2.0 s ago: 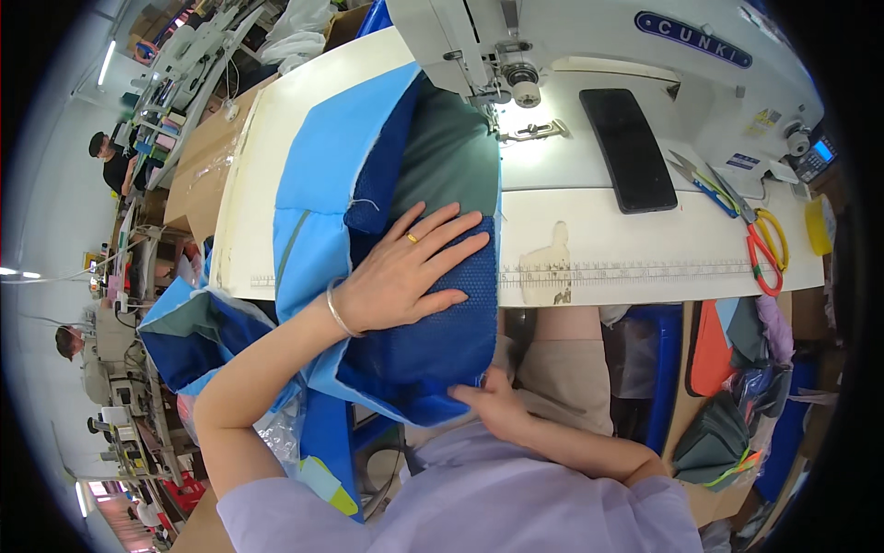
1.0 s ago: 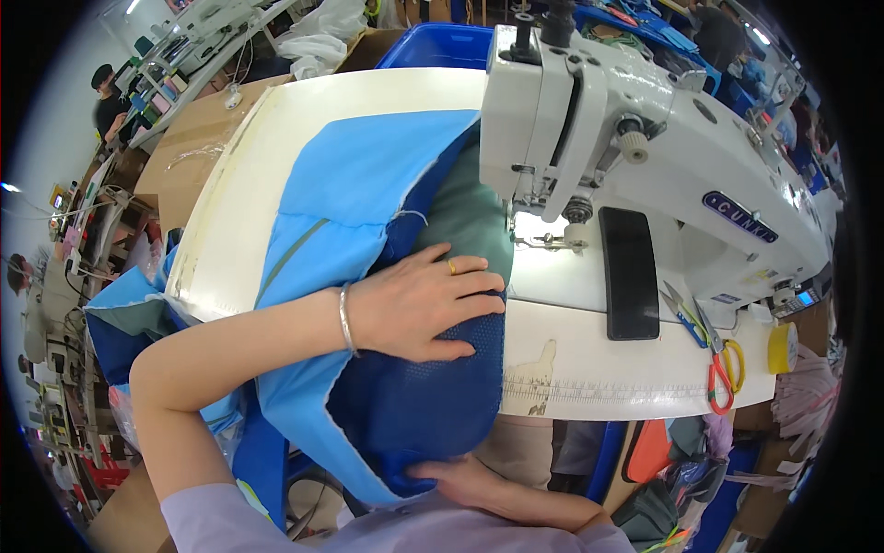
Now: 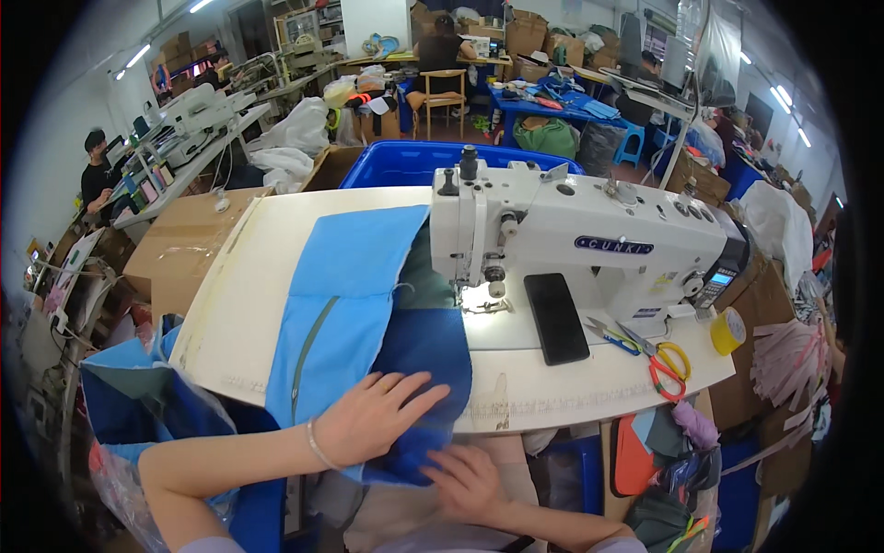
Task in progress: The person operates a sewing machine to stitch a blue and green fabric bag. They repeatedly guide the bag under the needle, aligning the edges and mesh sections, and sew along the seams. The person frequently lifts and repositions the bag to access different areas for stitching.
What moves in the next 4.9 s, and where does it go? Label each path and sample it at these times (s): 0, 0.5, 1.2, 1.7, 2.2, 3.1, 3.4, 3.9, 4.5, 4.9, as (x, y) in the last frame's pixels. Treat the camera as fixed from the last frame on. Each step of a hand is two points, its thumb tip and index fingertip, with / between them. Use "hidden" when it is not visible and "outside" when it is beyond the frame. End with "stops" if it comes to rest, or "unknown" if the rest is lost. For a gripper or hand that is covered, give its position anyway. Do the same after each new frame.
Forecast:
blue and green fabric bag: (370, 339) (369, 351) (391, 361) (392, 358) (390, 359) (387, 358) (388, 355) (382, 349) (389, 349) (379, 352)
left hand: (400, 421)/(445, 388) (405, 354)/(432, 327) (400, 416)/(418, 391) (416, 422)/(428, 395) (435, 373)/(424, 358) (433, 374)/(424, 366) (430, 373)/(437, 361) (409, 412)/(443, 374) (393, 414)/(438, 375) (417, 439)/(446, 391)
right hand: (437, 480)/(429, 465) (438, 482)/(433, 464) (419, 502)/(416, 476) (417, 505)/(417, 480) (410, 501)/(406, 476) (451, 414)/(449, 391) (456, 419)/(453, 394) (461, 457)/(451, 436) (472, 443)/(466, 422) (467, 444)/(463, 423)

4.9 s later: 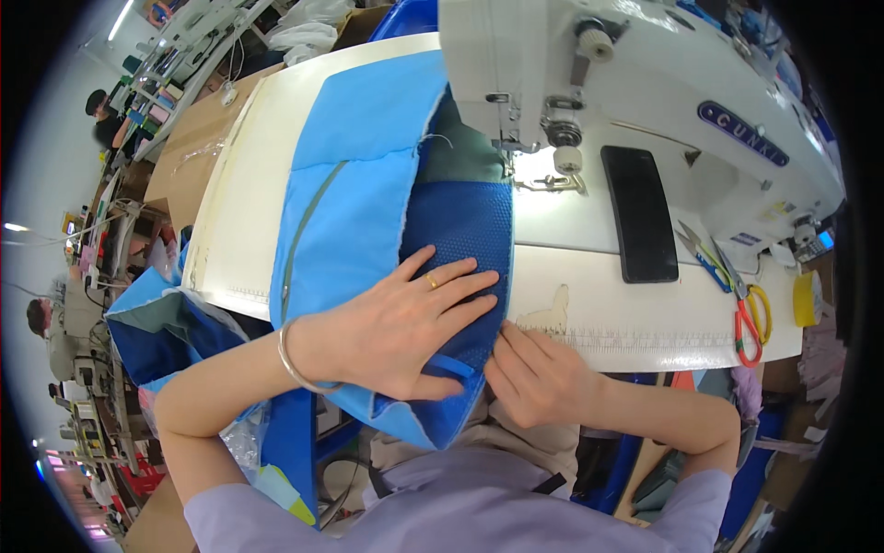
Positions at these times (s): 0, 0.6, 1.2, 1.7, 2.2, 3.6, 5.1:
blue and green fabric bag: (394, 246) (396, 234) (404, 214) (403, 216) (400, 199) (411, 190) (413, 203)
left hand: (441, 366)/(483, 302) (485, 290)/(504, 221) (450, 339)/(506, 278) (447, 332)/(487, 295) (465, 302)/(488, 267) (472, 223)/(485, 207) (446, 234)/(488, 211)
right hand: (504, 375)/(501, 348) (516, 383)/(517, 359) (516, 347)/(512, 324) (503, 362)/(497, 335) (506, 345)/(494, 313) (495, 333)/(488, 300) (495, 334)/(490, 303)

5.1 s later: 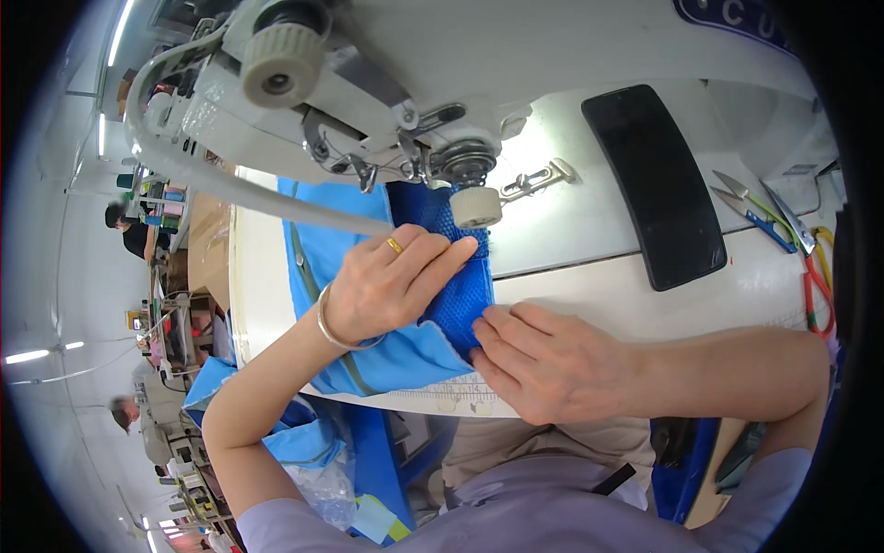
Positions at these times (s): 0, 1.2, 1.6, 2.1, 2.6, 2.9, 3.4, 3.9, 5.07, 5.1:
blue and green fabric bag: (380, 263) (380, 265) (382, 264) (388, 266) (382, 266) (379, 263) (383, 264) (363, 234) (365, 208) (365, 206)
left hand: (432, 276)/(465, 239) (436, 265)/(459, 244) (432, 287)/(463, 252) (429, 266)/(463, 244) (435, 282)/(462, 255) (441, 261)/(458, 249) (444, 275)/(465, 257) (461, 270)/(474, 249) (458, 222)/(461, 209) (458, 221)/(462, 209)
right hand: (509, 374)/(496, 343) (510, 371)/(495, 343) (510, 373)/(502, 344) (514, 378)/(502, 345) (518, 381)/(504, 350) (522, 376)/(504, 346) (519, 374)/(513, 348) (530, 365)/(512, 341) (528, 310)/(502, 278) (529, 309)/(502, 277)

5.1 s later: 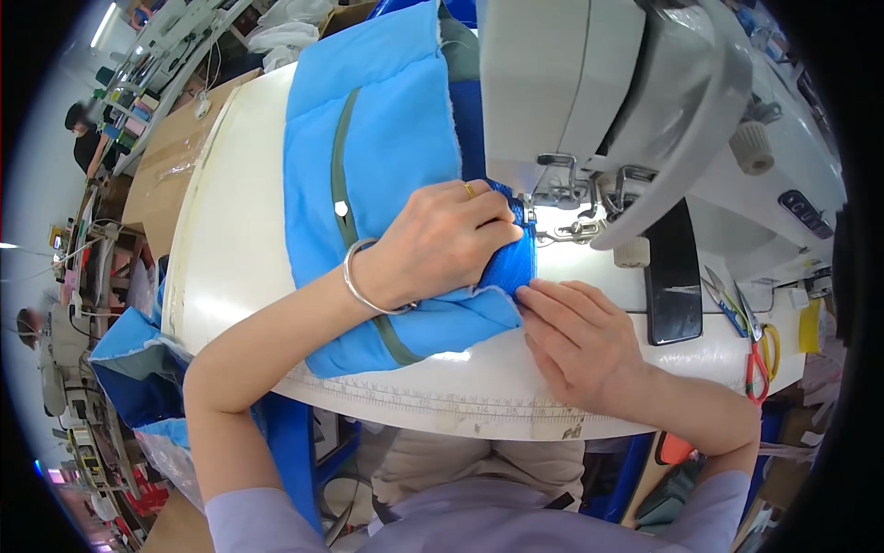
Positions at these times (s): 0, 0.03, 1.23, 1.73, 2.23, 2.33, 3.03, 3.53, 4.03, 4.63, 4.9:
blue and green fabric bag: (401, 196) (401, 194) (398, 179) (393, 193) (359, 178) (362, 173) (318, 236) (318, 241) (258, 233) (173, 265) (127, 262)
left hand: (492, 244)/(502, 233) (492, 243)/(502, 233) (495, 222)/(506, 224) (487, 234)/(505, 237) (465, 229)/(483, 233) (468, 228)/(485, 232) (397, 303)/(411, 303) (405, 297)/(419, 298) (219, 336)/(221, 317) (55, 322)/(64, 307) (34, 332)/(37, 288)
right hand: (535, 342)/(525, 308) (536, 341)/(524, 307) (623, 194)/(622, 187) (545, 300)/(538, 284) (505, 313)/(514, 304) (504, 311)/(511, 300) (538, 313)/(526, 298) (545, 299)/(532, 289) (527, 293)/(519, 285) (535, 291)/(525, 282) (535, 290)/(524, 280)

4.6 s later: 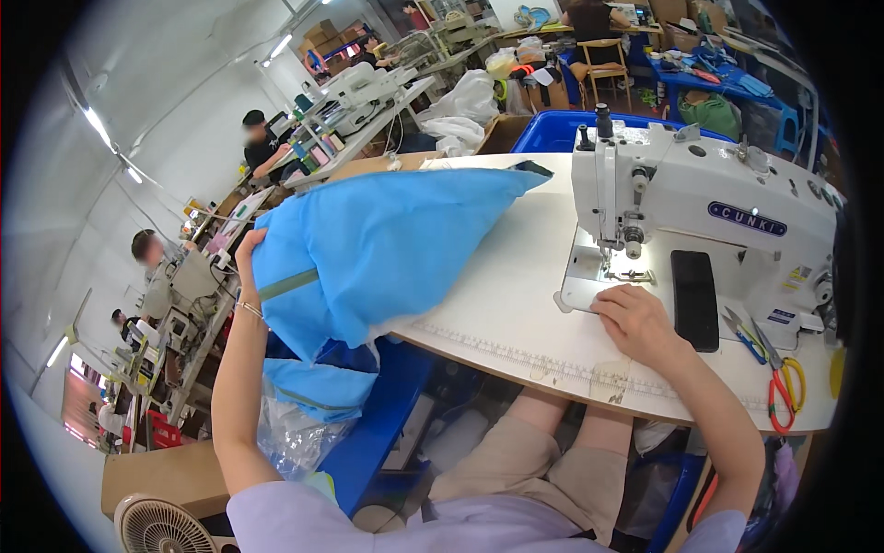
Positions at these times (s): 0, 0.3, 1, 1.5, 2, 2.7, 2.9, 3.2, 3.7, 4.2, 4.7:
blue and green fabric bag: (373, 249) (361, 224) (218, 257) (490, 313) (470, 321) (459, 333) (460, 335) (476, 317) (497, 322) (508, 315) (502, 315)
left hand: (255, 235)/(271, 230) (253, 221)/(281, 199) (106, 159)/(149, 137) (538, 303)/(518, 264) (486, 250)/(487, 250) (533, 265)/(543, 242) (532, 301)/(552, 268) (549, 294)/(572, 268) (583, 273)/(586, 255) (589, 265)/(582, 255) (520, 305)/(524, 301)
right hand: (603, 318)/(597, 309) (604, 318)/(597, 310) (602, 312)/(595, 304) (618, 315)/(607, 305) (575, 333)/(552, 305) (487, 480)/(480, 456) (516, 462)/(515, 439) (492, 426)/(498, 442) (507, 437)/(508, 454) (522, 431)/(529, 445) (535, 443)/(555, 441)

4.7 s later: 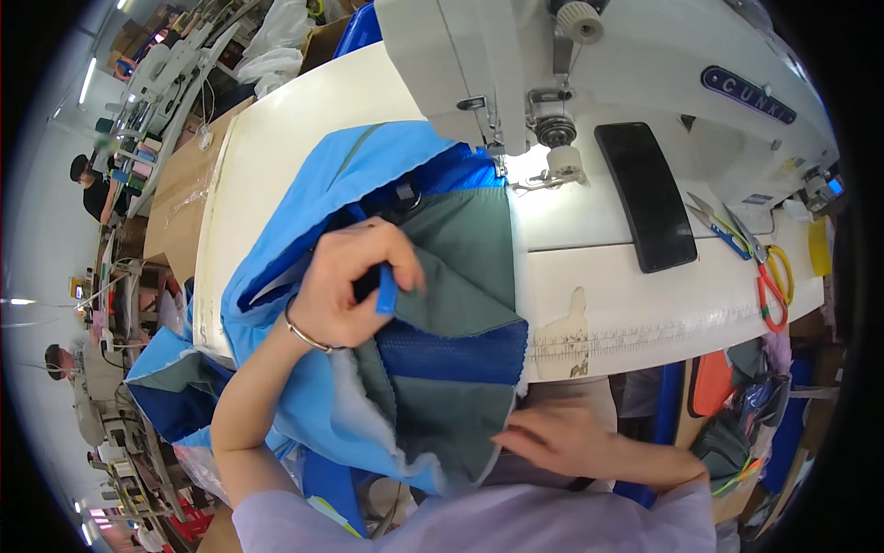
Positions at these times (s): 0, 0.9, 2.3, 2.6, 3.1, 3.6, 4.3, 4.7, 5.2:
blue and green fabric bag: (380, 304) (394, 284) (395, 283) (396, 283) (391, 286) stops
left hand: (397, 287)/(401, 282) (463, 276)/(499, 267) (456, 282)/(478, 271) (453, 286)/(474, 270) (469, 279)/(489, 267) (458, 242)/(483, 215) (460, 262)/(505, 228) (469, 249)/(483, 233) (460, 198)/(458, 183)
right hand: (496, 437)/(519, 423) (542, 297)/(523, 267) (529, 303)/(517, 279) (537, 295)/(529, 272) (516, 339)/(511, 319) (530, 282)/(509, 246) (544, 302)/(522, 280) (542, 299)/(514, 275) (540, 300)/(526, 284)

